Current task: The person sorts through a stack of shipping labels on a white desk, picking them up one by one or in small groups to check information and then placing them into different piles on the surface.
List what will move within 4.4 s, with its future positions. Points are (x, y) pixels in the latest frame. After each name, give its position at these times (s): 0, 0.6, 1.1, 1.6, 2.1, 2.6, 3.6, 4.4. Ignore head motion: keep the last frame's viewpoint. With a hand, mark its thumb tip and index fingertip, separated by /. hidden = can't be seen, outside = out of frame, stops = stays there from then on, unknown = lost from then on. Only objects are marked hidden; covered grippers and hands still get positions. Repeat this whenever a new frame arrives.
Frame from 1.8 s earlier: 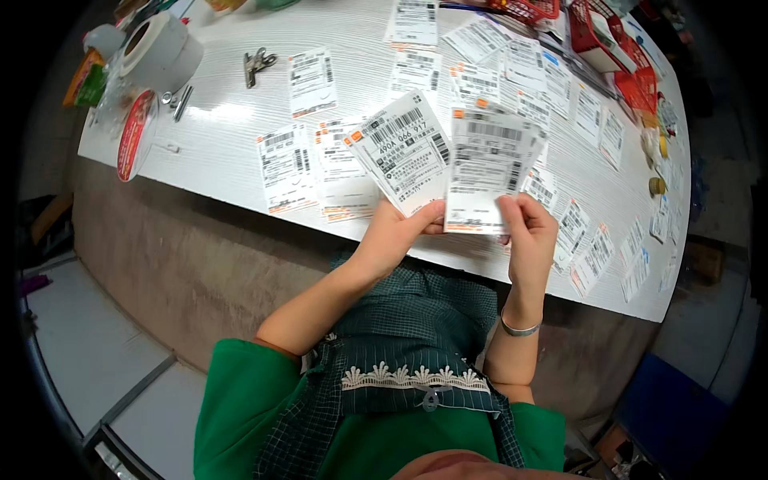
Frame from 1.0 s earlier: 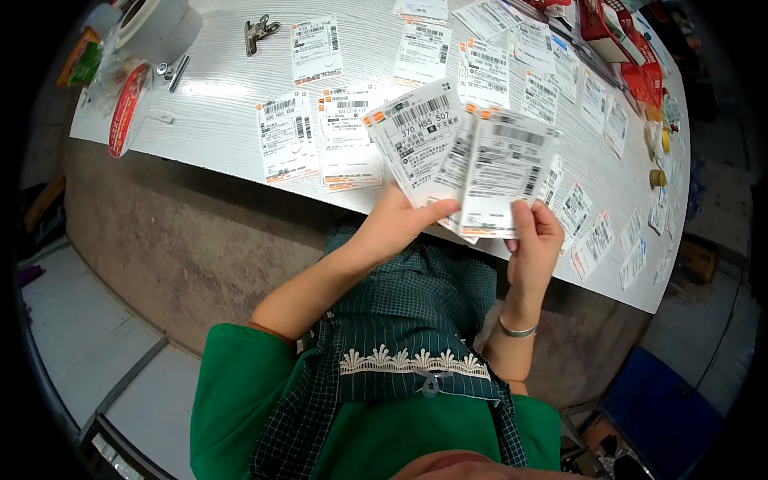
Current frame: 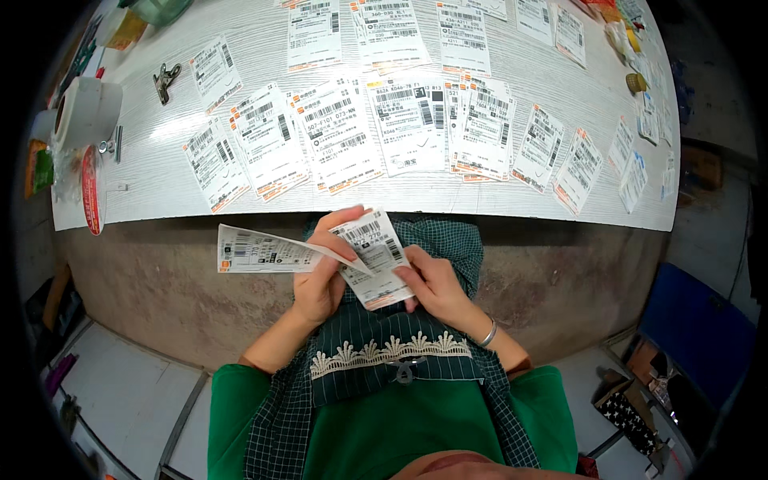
shipping label marked 141: (377, 258) (414, 128) (414, 121) stops
shipping label marked 370 H55 507: hidden (283, 177) (375, 171) (415, 163) (331, 205) (214, 167) stops
shipping label marked 140A-K91 B37: hidden hidden hidden (353, 161) (250, 230) (215, 229) (282, 165) (325, 194)
shipping label marked 535-S12 077: hidden hidden (322, 170) (308, 170) (219, 263) (190, 266) (208, 240) (238, 211)
shipping label marked 120 W002 F01: hidden hidden hidden hidden hidden (188, 246) (228, 205) (282, 168)
left hand: (330, 253)/(352, 259) (323, 208)/(334, 191) (376, 209)/(381, 189) (364, 207)/(367, 185) (260, 261)/(266, 245) (231, 260)/(229, 240) (246, 244)/(248, 220) (276, 236)/(276, 211)
right hand: (400, 269)/(394, 267) (438, 137)/(452, 140) (406, 192)/(418, 191) (450, 188)/(452, 191) (371, 214)/(376, 215) (239, 162)/(248, 154) (306, 188)/(315, 194) (345, 228)/(346, 232)

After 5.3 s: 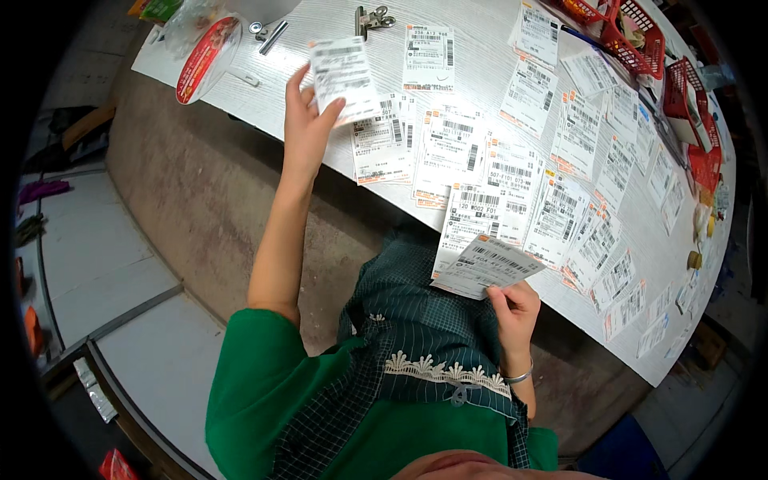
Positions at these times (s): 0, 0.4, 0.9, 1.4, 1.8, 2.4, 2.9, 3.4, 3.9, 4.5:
shipping label marked 140A-K91 B37: (486, 268) (481, 268) (400, 329) (425, 329) (464, 291) (513, 278) (527, 283) (530, 279) (506, 312) (498, 307)
shipping label marked 535-S12 077: (344, 80) (377, 57) (351, 46) (366, 55) stops
shipping label marked 120 W002 F01: (469, 228) (457, 225) (389, 269) (415, 252) (423, 218) (479, 243) (491, 249) (493, 247) (482, 296) (467, 289)
left hand: (342, 94)/(338, 76) (366, 61)/(365, 47) (345, 60)/(336, 43) (376, 226)/(394, 231) (419, 257)/(428, 259) (471, 287)/(475, 282) (488, 296)/(491, 284) (489, 294)/(493, 282) (463, 313)/(469, 310) (455, 302)/(463, 299)
right hand: (487, 291)/(487, 289) (479, 294)/(480, 292) (435, 333)/(426, 319) (448, 323)/(445, 310) (477, 310)/(477, 311) (517, 311)/(512, 317) (520, 307)/(517, 322) (520, 305)/(517, 321) (491, 321)/(494, 313) (485, 318)/(488, 311)

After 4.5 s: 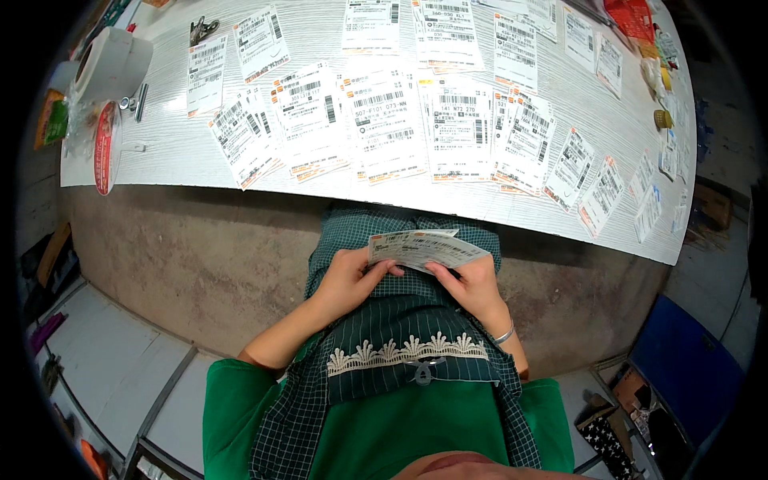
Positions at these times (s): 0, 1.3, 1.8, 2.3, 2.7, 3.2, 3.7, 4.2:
shipping label marked 140A-K91 B37: (432, 251) (409, 212) (446, 32) stops
shipping label marked 120 W002 F01: (398, 242) (343, 219) (341, 158) (372, 155) (444, 223) (338, 75) (309, 21) (311, 27)
left hand: (390, 261)/(399, 255) (369, 240)/(379, 235) (357, 205)/(366, 191) (375, 205)/(381, 188) (406, 260)/(410, 242) (316, 105)/(283, 62) (295, 42)/(296, 25) (148, 123)/(161, 117)
right hand: (428, 266)/(430, 258) (422, 234)/(436, 239) (478, 59)/(495, 76) (420, 190)/(424, 198) (430, 256)/(426, 248) (427, 237)/(429, 241) (428, 225)/(432, 219) (437, 226)/(440, 213)

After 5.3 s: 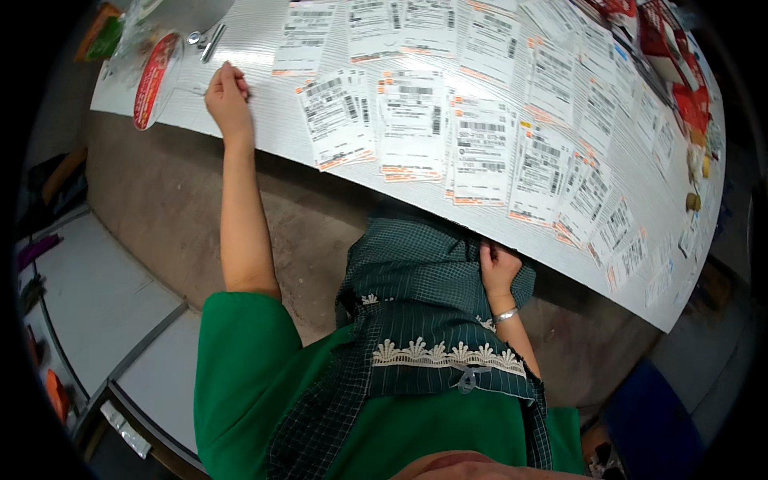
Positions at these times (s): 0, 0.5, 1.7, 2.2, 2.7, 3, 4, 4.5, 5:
label stack topped by 507-F101: (481, 150) (481, 150) (464, 194) (463, 220) (502, 232) (524, 228) (514, 250) (498, 297) (515, 287)
left hand: (226, 65)/(241, 77) (226, 64)/(241, 77) (443, 226)/(459, 219) (450, 241)/(458, 237) (477, 257)/(484, 244) (490, 254)/(495, 240) (487, 278)/(491, 262) (469, 298)/(477, 287) (480, 289)/(490, 274)
right hand: (483, 243)/(488, 237) (480, 242)/(485, 237) (490, 171)/(487, 146) (487, 201)/(482, 177) (510, 257)/(511, 248) (556, 257)/(548, 248) (513, 269)/(509, 258) (520, 286)/(529, 275) (528, 277)/(539, 266)

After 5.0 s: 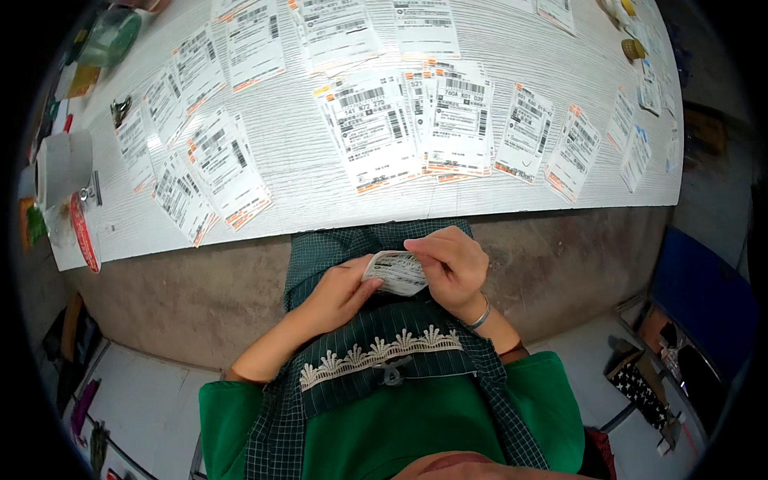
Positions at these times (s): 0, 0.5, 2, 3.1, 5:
label stack topped by 507-F101: (397, 271) (395, 248) (335, 162) (364, 226) (367, 183)
thick stack of shipping labels: (457, 120) (458, 118) (401, 205) (408, 243) (409, 231)
small stack of shipping labels: (574, 154) (574, 154) (574, 154) (574, 154) (562, 177)
left hand: (380, 280)/(390, 257) (375, 261)/(387, 256) (341, 216)/(348, 187) (346, 246)/(355, 229) (365, 224)/(368, 195)
right hand: (409, 253)/(408, 239) (467, 92)/(478, 59) (454, 206)/(451, 177) (511, 176)/(507, 157) (574, 185)/(582, 186)

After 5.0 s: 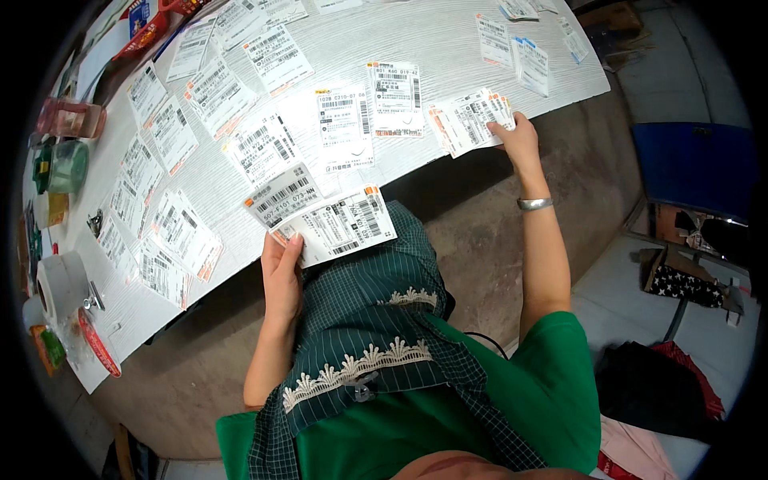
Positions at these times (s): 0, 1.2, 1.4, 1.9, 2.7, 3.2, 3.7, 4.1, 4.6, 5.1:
label stack topped by 507-F101: (286, 202) (286, 202) (281, 204) (301, 183) (237, 243) (221, 245) (164, 323) (107, 342) (110, 331) (104, 344)
thick stack of shipping labels: (338, 227) (339, 230) (335, 233) (342, 215) (246, 239) (231, 236) (173, 311) (114, 326) (116, 320) (107, 333)
small stack of shipping labels: (472, 121) (452, 115) (452, 115) (504, 135) (246, 239) (230, 237) (173, 311) (115, 324) (116, 320) (107, 333)
left hand: (295, 234)/(294, 212) (296, 238)/(295, 216) (292, 240)/(290, 216) (306, 221)/(311, 196) (243, 252)/(230, 226) (245, 241)/(233, 226) (185, 307)/(169, 297) (115, 344)/(108, 338) (120, 347)/(118, 356) (123, 251)/(116, 265)
right hand: (490, 122)/(501, 120) (472, 115)/(487, 112) (476, 113)/(491, 107) (546, 120)/(536, 112) (282, 218)/(249, 188) (263, 225)/(209, 211) (195, 285)/(141, 270) (229, 261)/(191, 225) (277, 244)/(251, 204) (235, 264)/(205, 246)

